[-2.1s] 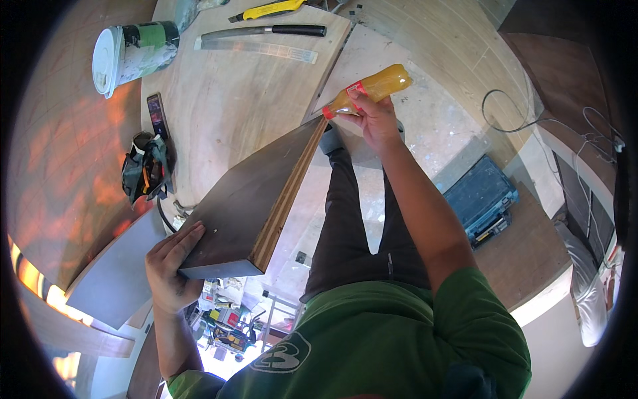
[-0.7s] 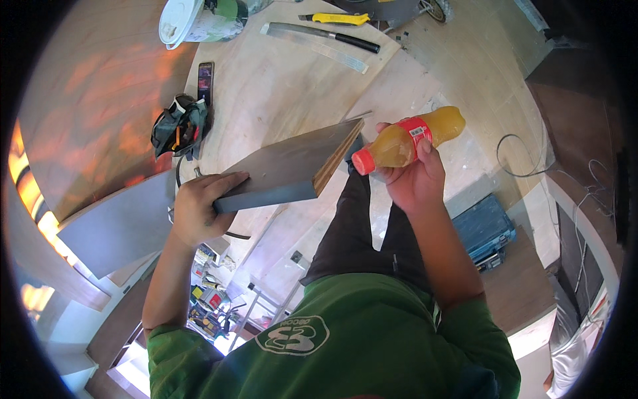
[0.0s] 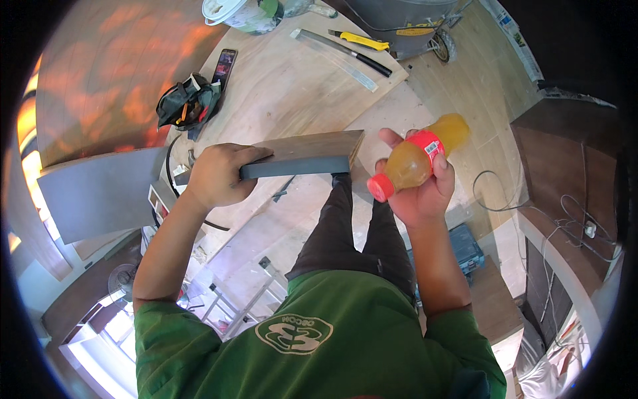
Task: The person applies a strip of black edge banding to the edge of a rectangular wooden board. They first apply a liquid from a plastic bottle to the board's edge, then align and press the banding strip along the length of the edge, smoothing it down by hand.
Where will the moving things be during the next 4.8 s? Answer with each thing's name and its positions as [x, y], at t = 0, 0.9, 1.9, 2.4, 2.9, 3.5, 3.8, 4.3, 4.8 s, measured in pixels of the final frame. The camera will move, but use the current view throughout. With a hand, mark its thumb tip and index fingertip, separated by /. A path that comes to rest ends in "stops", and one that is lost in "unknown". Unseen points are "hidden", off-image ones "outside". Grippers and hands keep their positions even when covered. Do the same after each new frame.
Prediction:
dark laminated plywood board: [299, 155] [276, 157] [281, 157] [280, 156] [279, 154] [284, 153] stops
plastic bottle of yellow glue with red cap: [421, 156] [406, 201] [429, 155] [426, 146] [427, 154] [412, 141] [409, 134] [412, 137] [406, 139]
right hand: [447, 158]/[413, 130] [429, 214]/[399, 162] [432, 161]/[426, 128] [417, 153]/[423, 122] [411, 159]/[419, 130] [394, 142]/[398, 129] [396, 136]/[399, 124] [402, 137]/[401, 127] [395, 139]/[396, 128]

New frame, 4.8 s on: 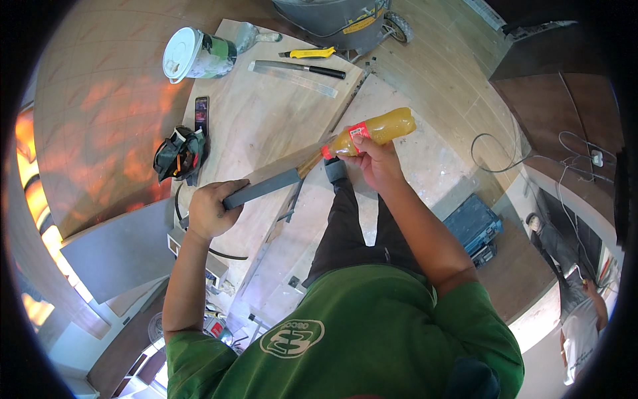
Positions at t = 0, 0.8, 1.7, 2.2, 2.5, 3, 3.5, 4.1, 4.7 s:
dark laminated plywood board: [264, 178] [263, 178] [259, 182] [259, 182] [257, 184] [263, 179] [261, 177] [260, 178] [249, 186]
plastic bottle of yellow glue with red cap: [370, 133] [377, 125] [383, 132] [382, 129] [380, 128] [378, 122] [379, 121] [377, 124] [475, 151]
right hand: [357, 136]/[359, 125] [361, 128]/[365, 119] [352, 139]/[353, 126] [353, 136]/[356, 125] [349, 136]/[349, 124] [355, 127]/[361, 120] [352, 130]/[354, 121] [357, 129]/[360, 124] [405, 134]/[377, 108]

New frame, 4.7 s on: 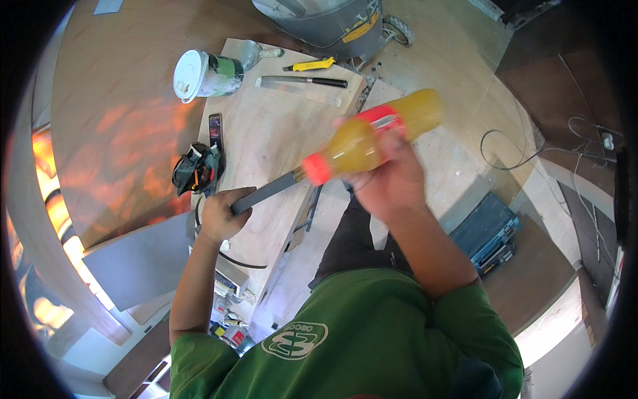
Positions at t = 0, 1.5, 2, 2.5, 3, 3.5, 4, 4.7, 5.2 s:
plastic bottle of yellow glue with red cap: [375, 134] [436, 169] [346, 98] [251, 114] [237, 106] [230, 105] stops
left hand: [246, 211]/[251, 192] [271, 210]/[268, 198] [272, 205]/[278, 196] [277, 203]/[275, 191] [272, 207]/[263, 195] [274, 202]/[265, 189] [280, 201]/[272, 185] [278, 196]/[270, 184] [286, 203]/[281, 190]
right hand: [389, 134]/[363, 113] [439, 158]/[445, 164] [359, 83]/[378, 85] [268, 104]/[278, 99] [248, 104]/[254, 98] [230, 84]/[246, 77] [338, 87]/[330, 85] [462, 149]/[461, 150] [462, 113]/[462, 114]

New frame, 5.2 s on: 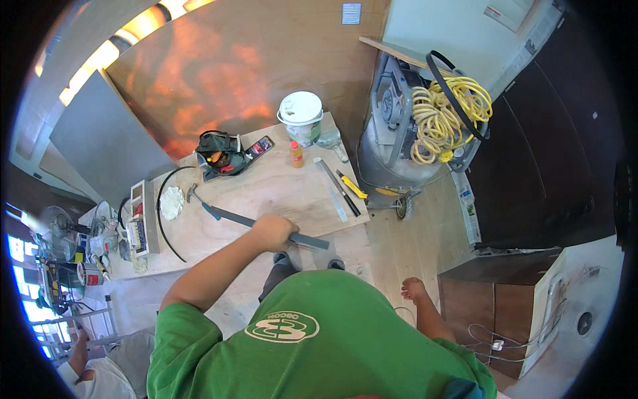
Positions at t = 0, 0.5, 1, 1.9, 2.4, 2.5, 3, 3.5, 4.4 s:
dark laminated plywood board: [269, 229] [339, 215] [331, 214] [349, 228] [346, 229] [346, 229] [349, 226] [346, 223] [356, 196]
left hand: [289, 246]/[292, 237] [268, 245]/[257, 223] [255, 247]/[232, 206] [274, 231]/[252, 192] [271, 228]/[245, 185] [271, 229]/[245, 186] [266, 222]/[245, 186] [263, 225]/[245, 187] [236, 167]/[254, 162]
right hand: [403, 282]/[402, 282] [387, 235]/[399, 200] [413, 214]/[423, 179] [427, 241]/[441, 223] [435, 240]/[440, 220] [435, 240]/[440, 221] [428, 241]/[435, 220] [417, 234]/[430, 221] [438, 143]/[426, 147]

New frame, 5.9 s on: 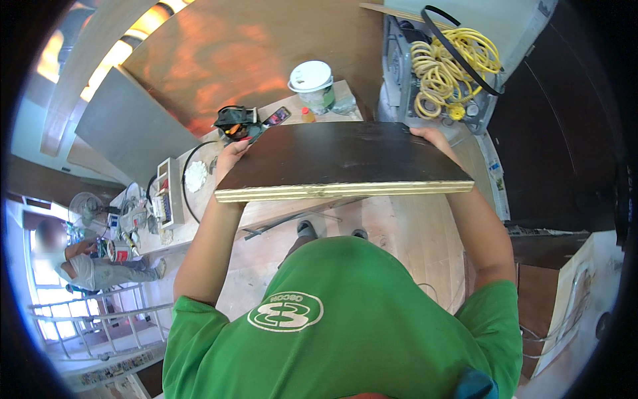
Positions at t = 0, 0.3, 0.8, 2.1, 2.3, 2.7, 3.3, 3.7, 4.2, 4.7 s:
dark laminated plywood board: [337, 160] [341, 164] [334, 165] [333, 197] [328, 200] [334, 200] [292, 120] [287, 136] [300, 185] [306, 187]
left hand: [244, 140]/[265, 140] [241, 143]/[263, 143] [238, 150]/[262, 150] [218, 175]/[245, 173] [218, 175]/[255, 181] [204, 158]/[254, 165] [284, 43]/[279, 73] [322, 78]/[304, 97] [364, 193]/[343, 192] [363, 196]/[344, 193]
right hand: [414, 130]/[401, 137] [407, 129]/[399, 137] [404, 127]/[398, 134] [399, 184]/[389, 189] [398, 192]/[387, 197] [390, 193]/[377, 204] [343, 185]/[341, 161] [314, 196]/[319, 187] [294, 236]/[297, 230] [298, 226]/[299, 223]

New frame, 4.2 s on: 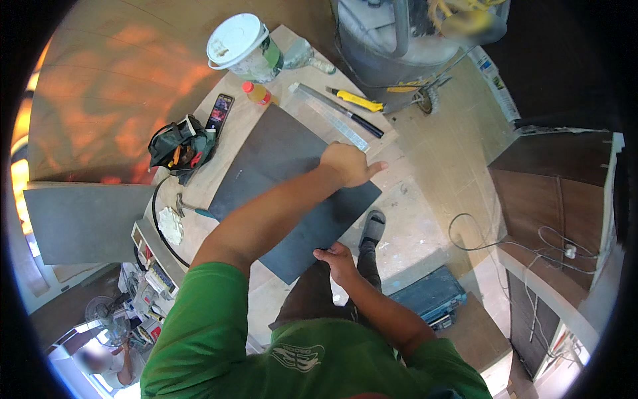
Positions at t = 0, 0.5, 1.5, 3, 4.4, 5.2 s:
dark laminated plywood board: [291, 190] [299, 182] [300, 175] [297, 184] stops
left hand: [383, 167]/[350, 172] [375, 163]/[347, 166] [341, 178]/[346, 157] [295, 252]/[276, 239] [287, 249]/[270, 236] [289, 251]/[269, 237]
right hand: [315, 254]/[315, 242] [312, 232]/[311, 227] [317, 232]/[317, 222] [350, 172]/[357, 147] [367, 196]/[374, 169] [350, 175]/[353, 152]

